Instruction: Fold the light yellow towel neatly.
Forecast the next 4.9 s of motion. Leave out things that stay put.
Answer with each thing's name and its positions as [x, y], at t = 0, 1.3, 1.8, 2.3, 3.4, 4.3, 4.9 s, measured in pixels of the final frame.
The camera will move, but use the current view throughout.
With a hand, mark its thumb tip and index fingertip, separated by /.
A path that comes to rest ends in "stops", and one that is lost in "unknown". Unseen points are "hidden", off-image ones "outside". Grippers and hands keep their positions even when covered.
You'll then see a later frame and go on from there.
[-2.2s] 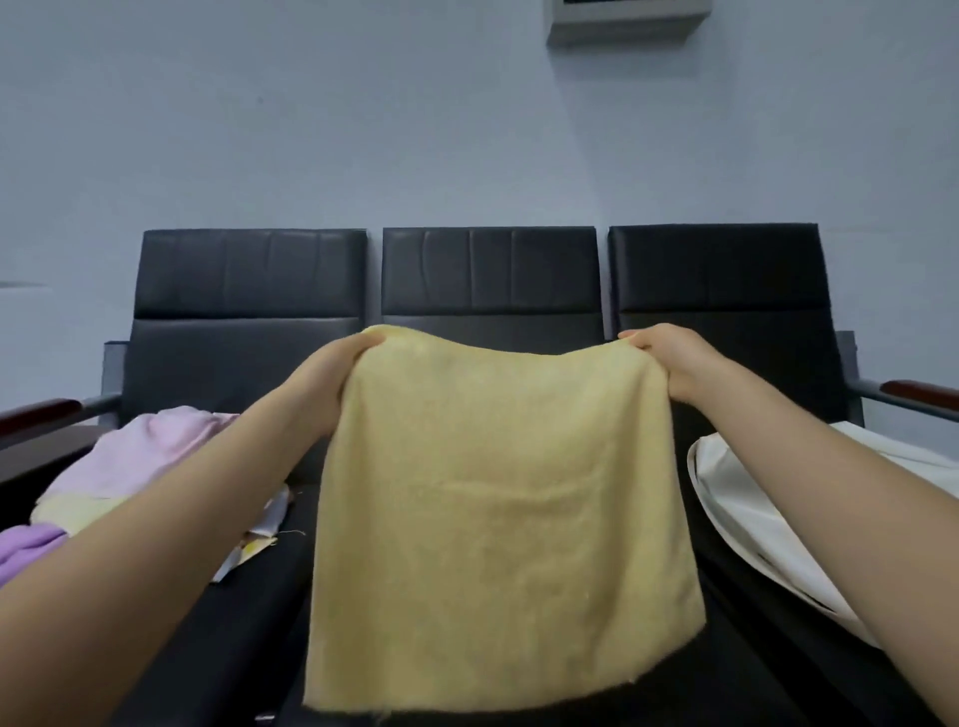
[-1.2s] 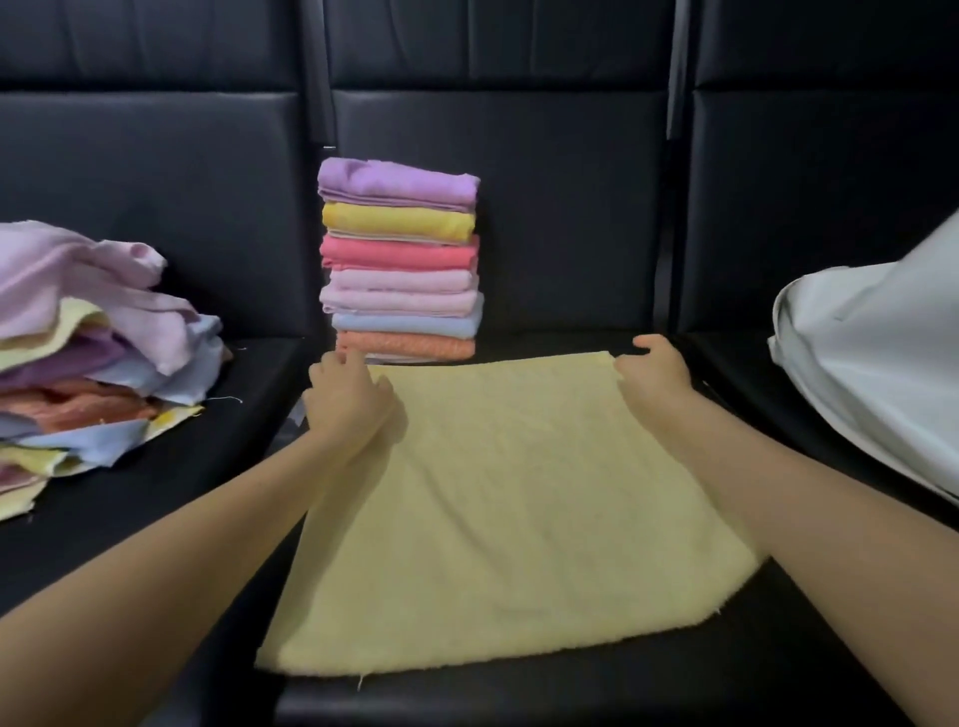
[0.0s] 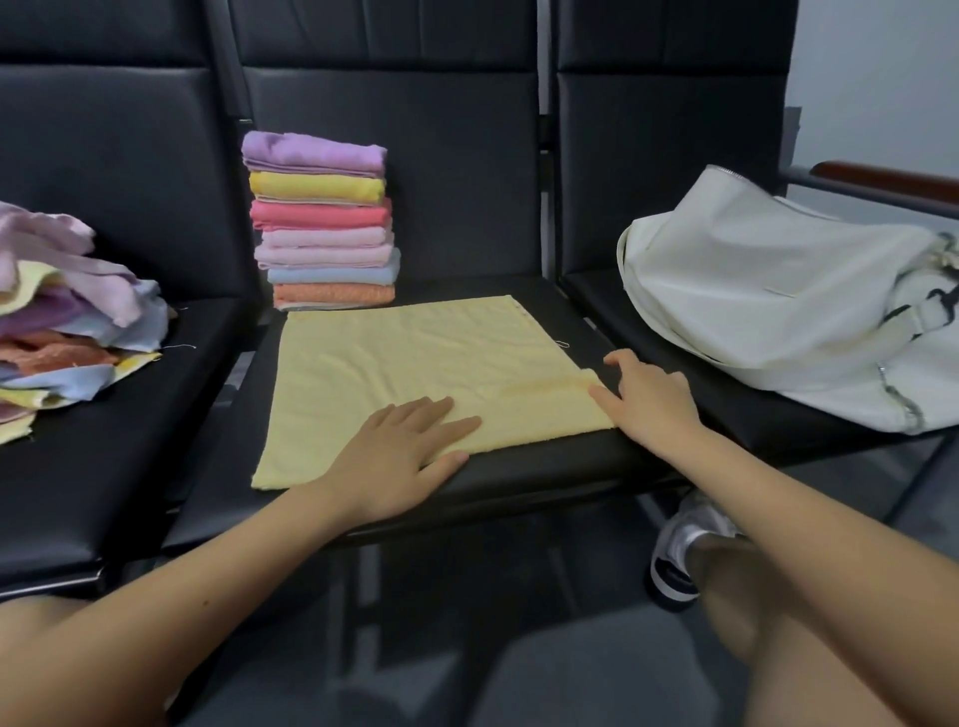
light yellow towel with red and orange stripes: [423, 382] [421, 360] [438, 404] [444, 366] [426, 364] [389, 369] [419, 362]
left hand: [470, 456]/[482, 414] [347, 367]/[338, 385] [357, 423]/[310, 443] [324, 323]/[326, 337] [428, 369]/[425, 345] [400, 351]/[397, 329] [360, 318]/[379, 315]
right hand: [593, 380]/[608, 359] [537, 343]/[548, 361] [561, 354]/[569, 378] [552, 298]/[556, 323] [519, 327]/[525, 325] [429, 353]/[432, 331] [447, 310]/[456, 312]

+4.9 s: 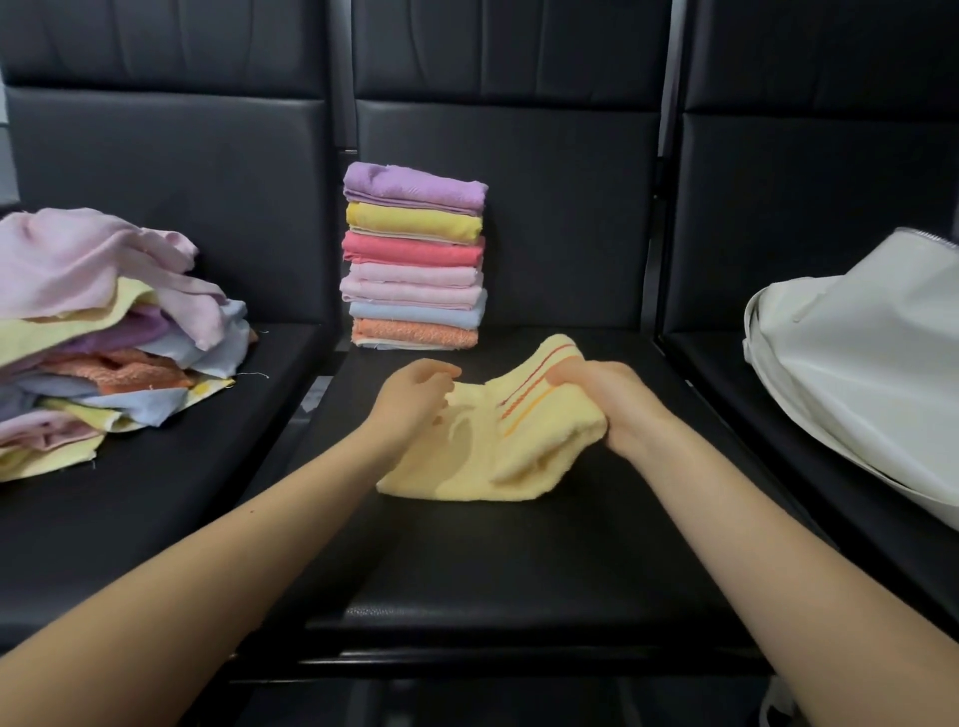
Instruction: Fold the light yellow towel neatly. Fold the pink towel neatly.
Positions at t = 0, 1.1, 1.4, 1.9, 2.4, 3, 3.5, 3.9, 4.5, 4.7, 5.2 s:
light yellow towel with red and orange stripes: [502, 432] [462, 431] [453, 386] [414, 371] [493, 352] [413, 163] [402, 164] stops
pink towel: [90, 267] [90, 267] [90, 267] [90, 267] [90, 267] [90, 267] [90, 267] [43, 274] [69, 235] [86, 239] [110, 374]
left hand: [442, 372]/[462, 370] [415, 398]/[416, 392] [418, 351]/[442, 386] [394, 340]/[408, 350] [445, 324]/[431, 311] [371, 150]/[371, 150] [188, 190]/[208, 200] outside outside [4, 237]/[105, 297] outside
right hand: [544, 377]/[553, 378] [448, 407]/[467, 405] [453, 386]/[452, 359] [463, 358]/[449, 371] [536, 347]/[544, 335] [455, 157]/[457, 168] [318, 206]/[317, 226] [58, 227]/[122, 222] [64, 116]/[79, 146] [60, 97]/[83, 134] [113, 303]/[150, 318]

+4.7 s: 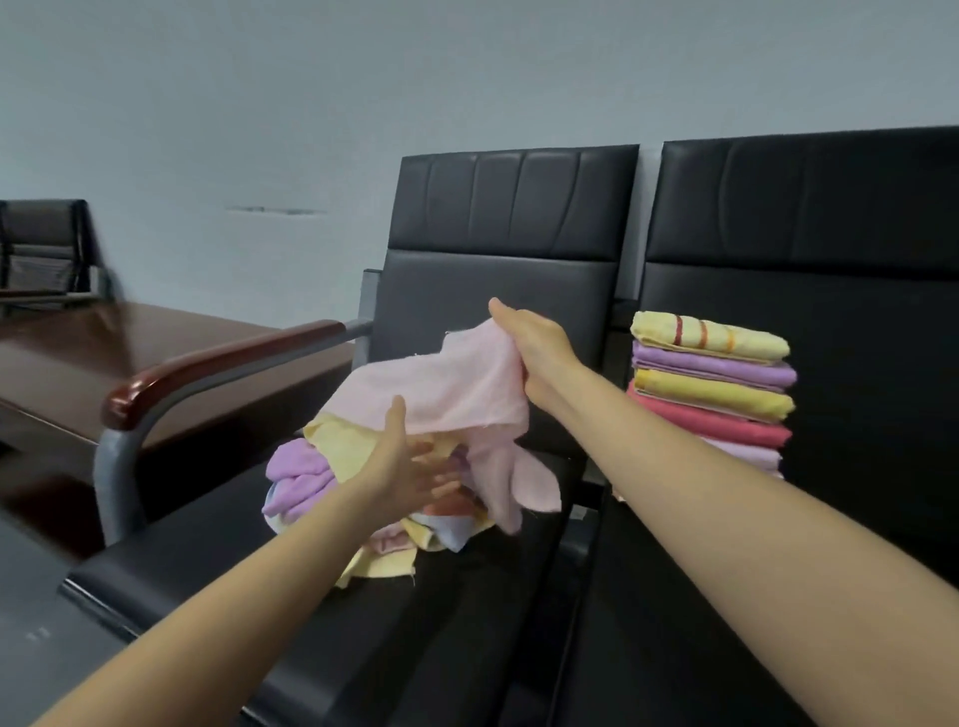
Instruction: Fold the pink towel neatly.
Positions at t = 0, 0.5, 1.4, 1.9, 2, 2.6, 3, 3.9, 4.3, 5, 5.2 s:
pink towel: [457, 397] [426, 491] [590, 394] [945, 582] [950, 652] [872, 719] [838, 692] [783, 716] [789, 719] [819, 698] [822, 712]
left hand: [415, 395]/[455, 442] [325, 449]/[341, 465] [554, 222]/[575, 226] [788, 354]/[791, 376] [777, 449]/[786, 468] [733, 579]/[705, 612] [714, 557]/[717, 553] [710, 579]/[644, 549] [725, 571]/[718, 592] [691, 545]/[700, 560] [677, 525]/[692, 539]
right hand: [483, 305]/[490, 331] [455, 444]/[472, 458] [725, 220]/[710, 248] outside outside outside outside outside/[952, 720] outside outside outside

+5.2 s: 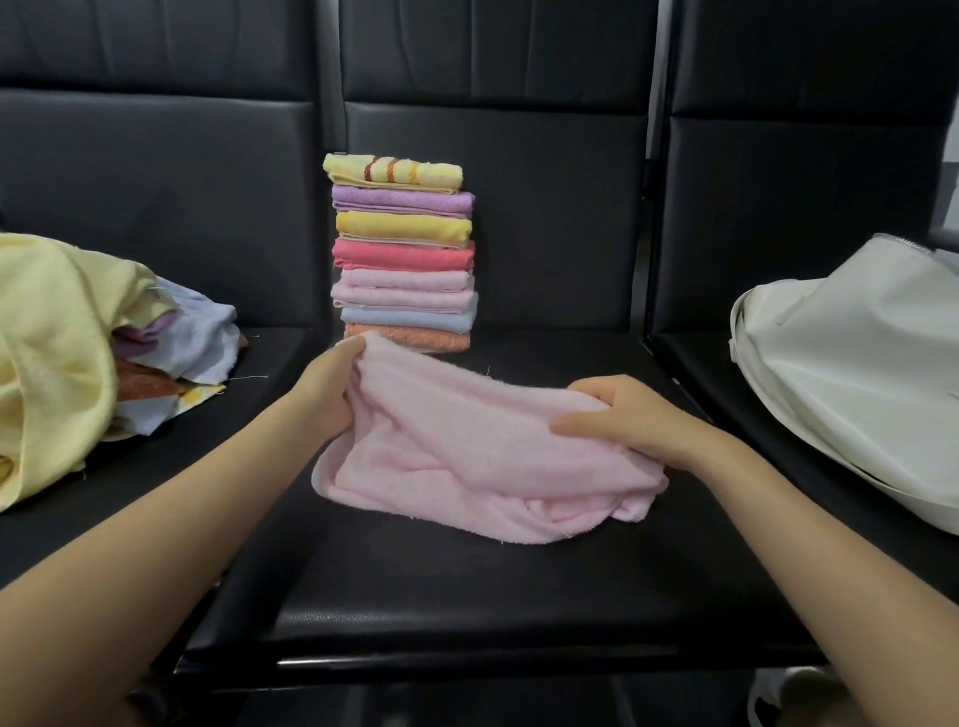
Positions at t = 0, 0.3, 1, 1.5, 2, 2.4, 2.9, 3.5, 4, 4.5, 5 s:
pink towel: [482, 447] [481, 444] [488, 433] [486, 445] [494, 471] [501, 468] [502, 446] [499, 458] [508, 438] [510, 457] [527, 423]
left hand: [368, 342]/[379, 349] [355, 343]/[367, 345] [362, 343]/[367, 342] [372, 371]/[370, 373] [387, 461]/[351, 480] [390, 365]/[398, 379] [384, 371]/[385, 379] [398, 413]/[408, 443] [373, 345]/[388, 333] [429, 450]/[419, 465] [381, 338]/[396, 332]
right hand: [546, 421]/[559, 428] [562, 408]/[550, 407] [595, 345]/[587, 357] [604, 372]/[601, 368] [553, 456]/[601, 474] [565, 406]/[569, 412] [576, 373]/[579, 367] [557, 425]/[565, 434] [609, 336]/[595, 347] [587, 448]/[604, 454] [642, 334]/[613, 349]

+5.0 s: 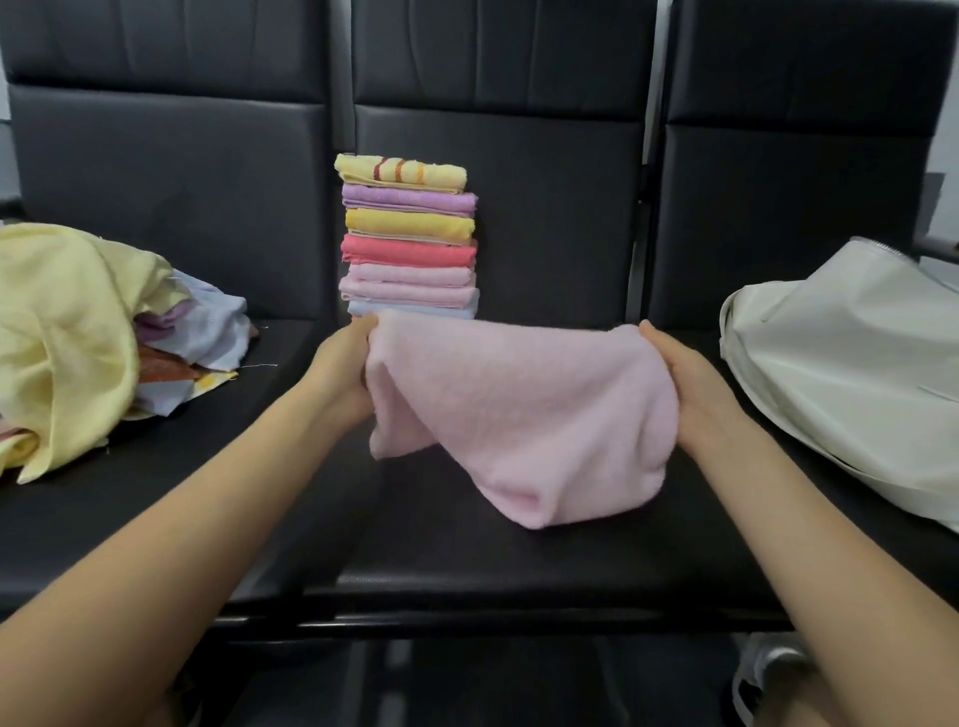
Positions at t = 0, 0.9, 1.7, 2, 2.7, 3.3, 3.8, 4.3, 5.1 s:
pink towel: [524, 408] [505, 435] [502, 501] [502, 489] [513, 517] [515, 492] [520, 490] [534, 467] [502, 423]
left hand: [389, 326]/[403, 322] [352, 337]/[366, 352] [423, 383]/[417, 379] [395, 329]/[396, 343] [404, 387]/[396, 394] [425, 357]/[438, 348] [403, 600]/[411, 548] [433, 466]/[385, 501] [417, 335]/[401, 358]
right hand: [632, 326]/[605, 339] [686, 352]/[657, 362] [540, 396]/[547, 397] [550, 374]/[559, 377] [572, 396]/[576, 399] [547, 402]/[535, 405] [476, 587]/[493, 577] [450, 490]/[471, 507] [589, 420]/[598, 441]

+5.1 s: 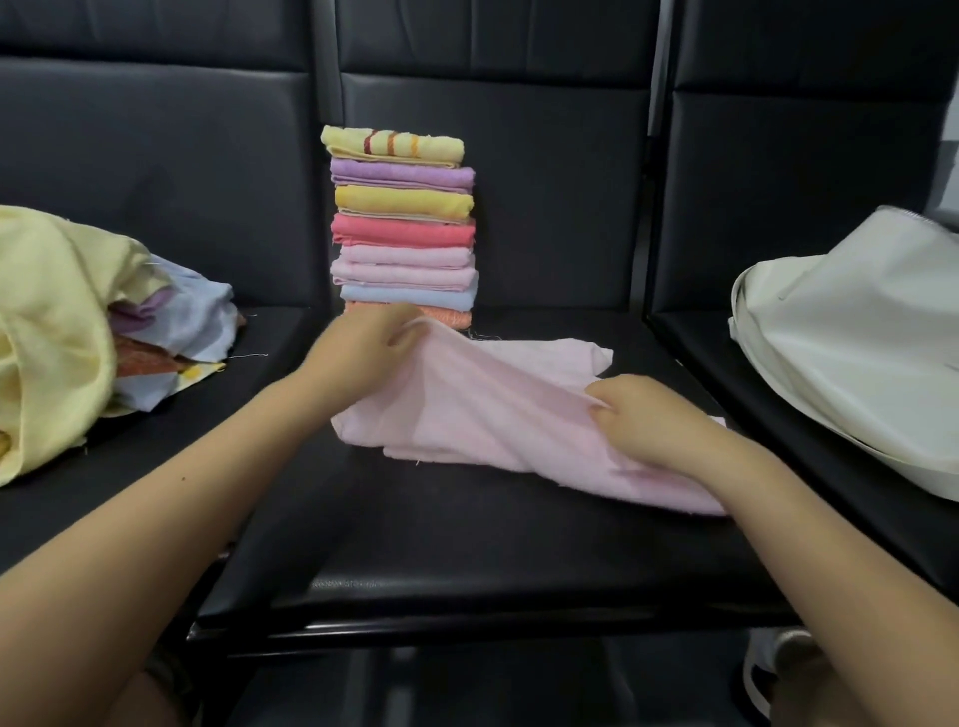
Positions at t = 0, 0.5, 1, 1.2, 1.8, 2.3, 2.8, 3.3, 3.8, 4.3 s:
pink towel: [509, 412] [515, 411] [533, 470] [530, 445] [525, 462] [529, 461] [521, 462] [521, 460] [539, 380] [562, 246]
left hand: [416, 320]/[400, 345] [411, 352]/[401, 377] [447, 404]/[396, 414] [417, 370]/[387, 395] [406, 371]/[389, 386] [403, 379]/[391, 391] [395, 375]/[398, 382] [391, 377]/[399, 383] [334, 232]/[343, 243] outside
right hand: [601, 407]/[613, 429] [588, 367]/[581, 391] [609, 365]/[614, 415] [640, 330]/[622, 356] [627, 396]/[644, 405] [626, 404]/[597, 390] [630, 395]/[628, 402] [623, 404]/[626, 407] [673, 210]/[660, 223] outside

